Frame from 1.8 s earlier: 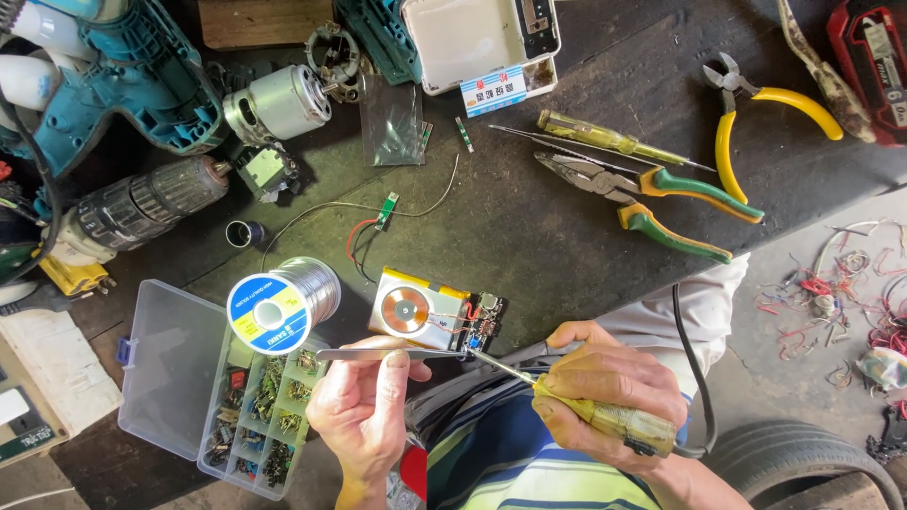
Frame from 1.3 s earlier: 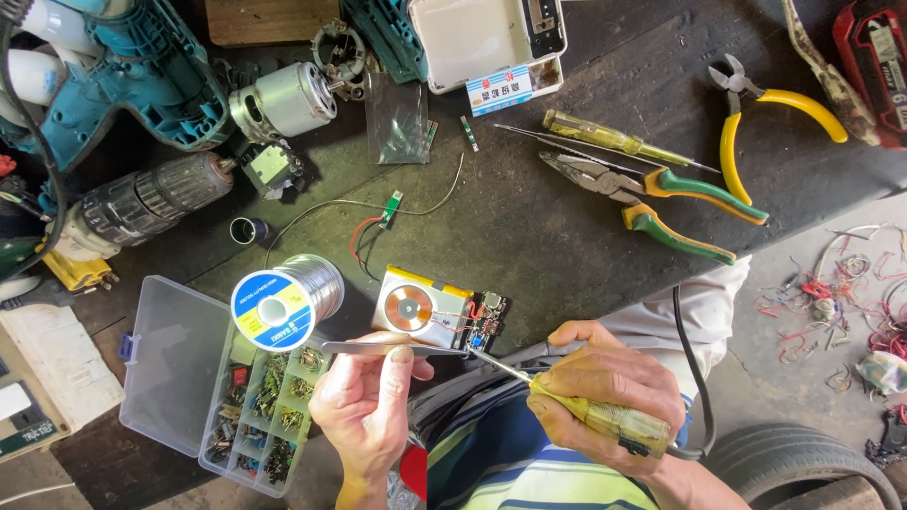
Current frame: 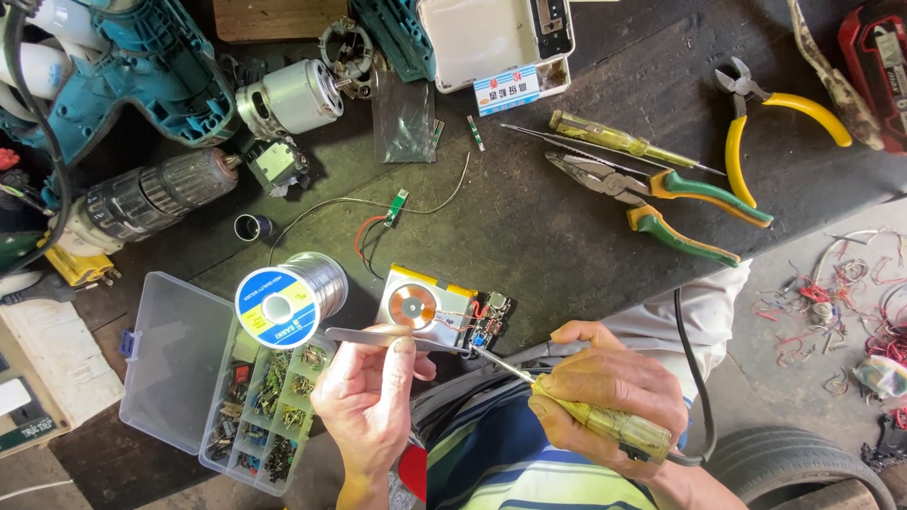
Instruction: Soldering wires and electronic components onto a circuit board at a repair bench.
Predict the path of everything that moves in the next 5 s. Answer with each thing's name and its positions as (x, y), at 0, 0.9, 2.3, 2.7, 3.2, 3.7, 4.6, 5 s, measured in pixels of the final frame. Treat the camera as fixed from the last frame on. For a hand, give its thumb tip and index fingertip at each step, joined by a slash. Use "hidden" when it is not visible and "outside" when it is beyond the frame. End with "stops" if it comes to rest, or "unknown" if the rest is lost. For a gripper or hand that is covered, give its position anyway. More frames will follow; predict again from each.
soldering iron with yellowish handle: (578, 408) (539, 357) (518, 393) (508, 386) (544, 389) (612, 411) (592, 419) (585, 421)
metal tweezers: (393, 343) (396, 344) (399, 351) (395, 352) (390, 369) (399, 365) (402, 343) (402, 340)
left hand: (405, 342)/(408, 336) (409, 343)/(412, 334) (405, 353)/(418, 344) (400, 354)/(416, 348) (402, 370)/(416, 357) (410, 368)/(420, 352) (410, 344)/(423, 327) (411, 340)/(424, 323)
right hand: (537, 397)/(551, 393) (475, 360)/(516, 342) (479, 361)/(489, 378) (476, 353)/(484, 372) (503, 379)/(527, 392) (612, 441)/(590, 401) (580, 425)/(556, 411) (576, 420)/(549, 408)

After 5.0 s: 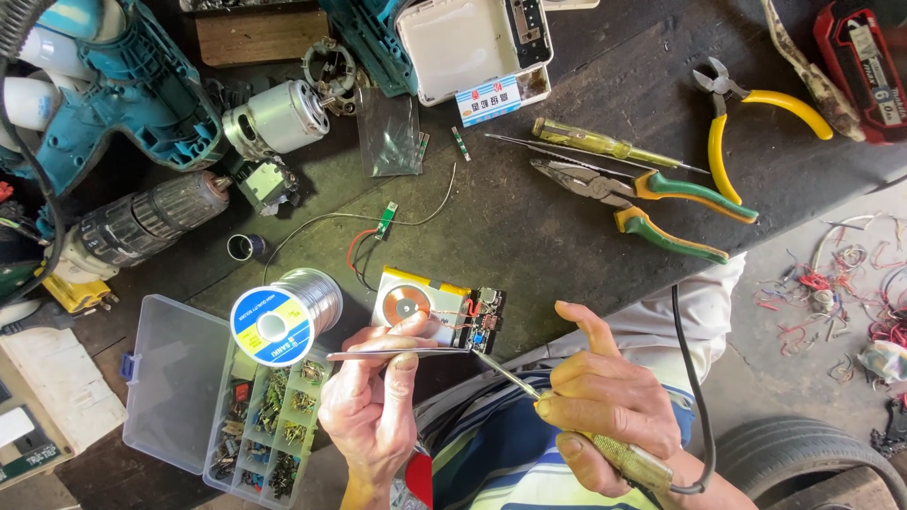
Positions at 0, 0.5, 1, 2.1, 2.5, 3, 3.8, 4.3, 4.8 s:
right hand: (569, 426)/(542, 415) (562, 422)/(536, 410) (558, 419)/(533, 407) (555, 415)/(530, 406) (556, 412)/(531, 406) (549, 418)/(529, 409) stops

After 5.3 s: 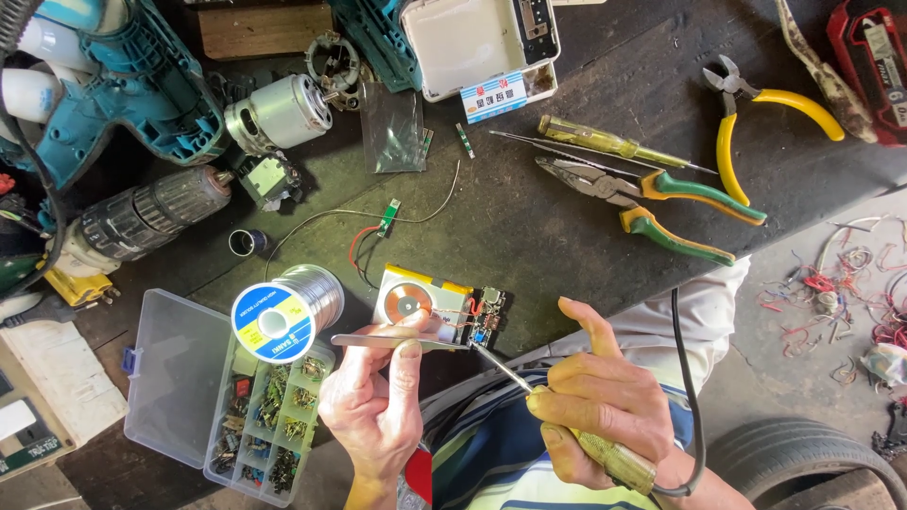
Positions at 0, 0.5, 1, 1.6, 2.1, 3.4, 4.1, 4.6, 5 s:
soldering iron with yellowish handle: (567, 419) (568, 423) (563, 421) (564, 418) (566, 417) (568, 416) (571, 418) (584, 419) (622, 370)
right hand: (551, 424)/(532, 411) (554, 423)/(533, 413) (547, 422)/(529, 411) (549, 422)/(530, 408) (551, 420)/(531, 407) (553, 419)/(532, 407) (555, 416)/(535, 408) (578, 414)/(552, 406) (623, 388)/(586, 357)

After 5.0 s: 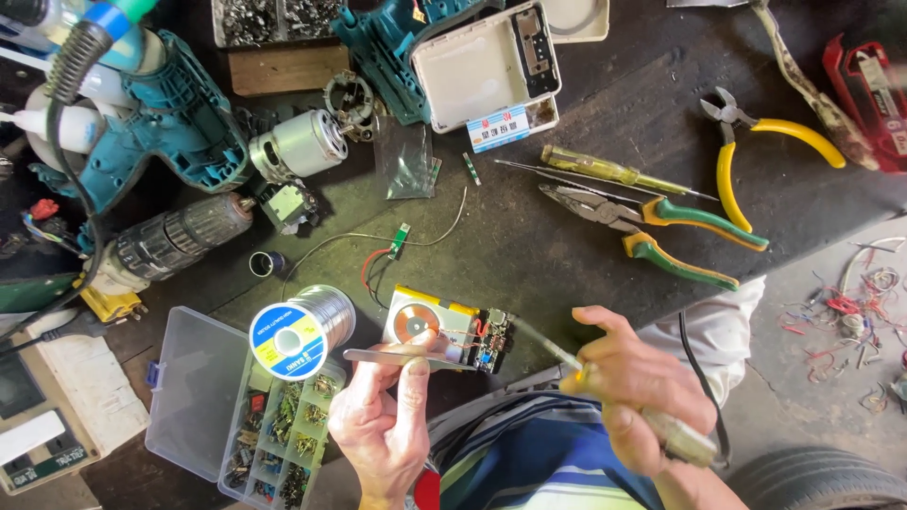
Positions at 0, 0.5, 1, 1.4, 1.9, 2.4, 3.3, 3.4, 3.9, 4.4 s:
soldering iron with yellowish handle: (621, 397) (621, 377) (620, 377) (621, 377) (628, 382) (629, 380) (628, 380) (635, 377) (685, 461) (734, 394)
metal tweezers: (407, 361) (408, 361) (407, 361) (408, 362) (406, 366) (407, 365) (392, 377) (373, 409) hidden hidden
left hand: (414, 361)/(428, 346) (415, 362)/(418, 346) (414, 360)/(420, 344) (415, 362)/(418, 347) (415, 368)/(410, 344) (417, 368)/(414, 347) (400, 380)/(397, 353) (385, 403)/(387, 381) (720, 505)/(702, 438) (778, 447)/(773, 420)
right hand: (621, 414)/(586, 382) (626, 396)/(605, 361) (626, 397)/(605, 362) (628, 400)/(607, 360) (630, 406)/(611, 363) (631, 399)/(611, 361) (632, 407)/(610, 360) (644, 411)/(622, 362) outside/(784, 418) (767, 479)/(753, 446)

